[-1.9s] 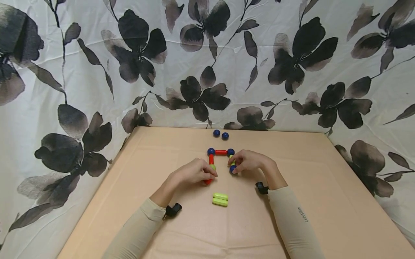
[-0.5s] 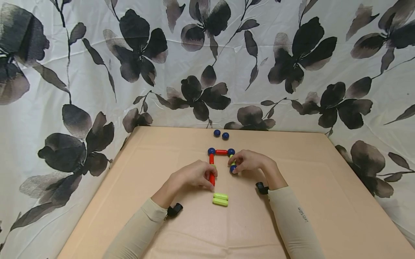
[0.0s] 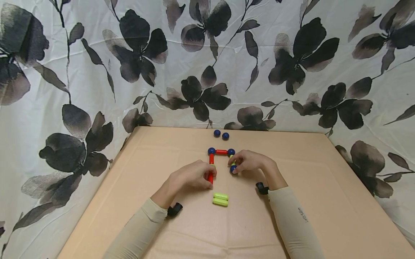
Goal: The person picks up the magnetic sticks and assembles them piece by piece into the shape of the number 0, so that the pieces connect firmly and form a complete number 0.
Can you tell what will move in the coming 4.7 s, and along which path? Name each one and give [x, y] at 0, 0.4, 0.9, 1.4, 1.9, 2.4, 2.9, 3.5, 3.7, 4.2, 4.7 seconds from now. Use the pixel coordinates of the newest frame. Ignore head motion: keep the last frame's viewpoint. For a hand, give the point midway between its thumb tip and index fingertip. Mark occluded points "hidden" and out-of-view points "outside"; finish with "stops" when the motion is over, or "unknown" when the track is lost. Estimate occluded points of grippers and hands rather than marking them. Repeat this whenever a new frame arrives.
lime green magnetic stick: [221, 196] [221, 196] [221, 196] [221, 196] [221, 196] [223, 185] [233, 177] [235, 180] stops
left hand: [212, 185] [212, 184] [214, 169] [212, 164] stops
right hand: [230, 170] [230, 170] [230, 170] [231, 167] [220, 196] [219, 187] [226, 177] [230, 180] [230, 181] [230, 181] [229, 177]

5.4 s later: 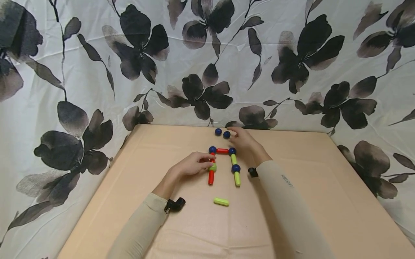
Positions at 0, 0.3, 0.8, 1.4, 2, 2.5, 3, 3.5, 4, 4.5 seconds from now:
blue magnetic ball: [227, 135] [227, 135] [229, 138] [227, 148] [225, 171] [221, 184] [215, 187] [213, 189] stops
right hand: [227, 134] [225, 135] [224, 137] [224, 149] [222, 175] [218, 188] [213, 190] [210, 191] stops

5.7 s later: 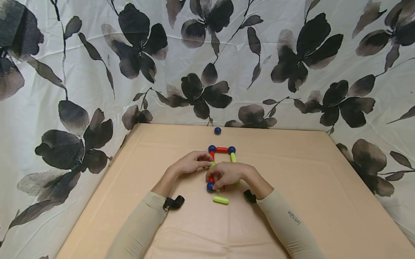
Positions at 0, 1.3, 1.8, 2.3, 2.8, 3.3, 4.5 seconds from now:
blue magnetic ball: [218, 131] [218, 131] [218, 131] [217, 131] [219, 135] [224, 137] [230, 168]
right hand: [209, 188] [215, 171] [218, 135] [215, 131] [214, 138] [219, 139] [228, 171]

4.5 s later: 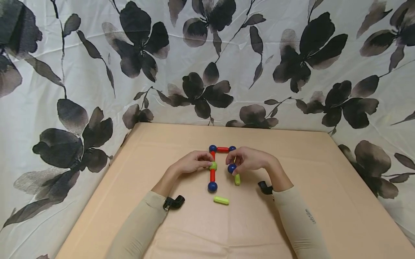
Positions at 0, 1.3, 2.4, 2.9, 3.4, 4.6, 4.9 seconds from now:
lime green magnetic stick: [221, 200] [221, 200] [220, 201] [225, 189] stops
blue magnetic ball: [231, 168] [238, 189] hidden [236, 190] stops
right hand: [229, 171] [236, 193] [221, 206] [225, 192] [223, 192] [226, 169] [227, 169]

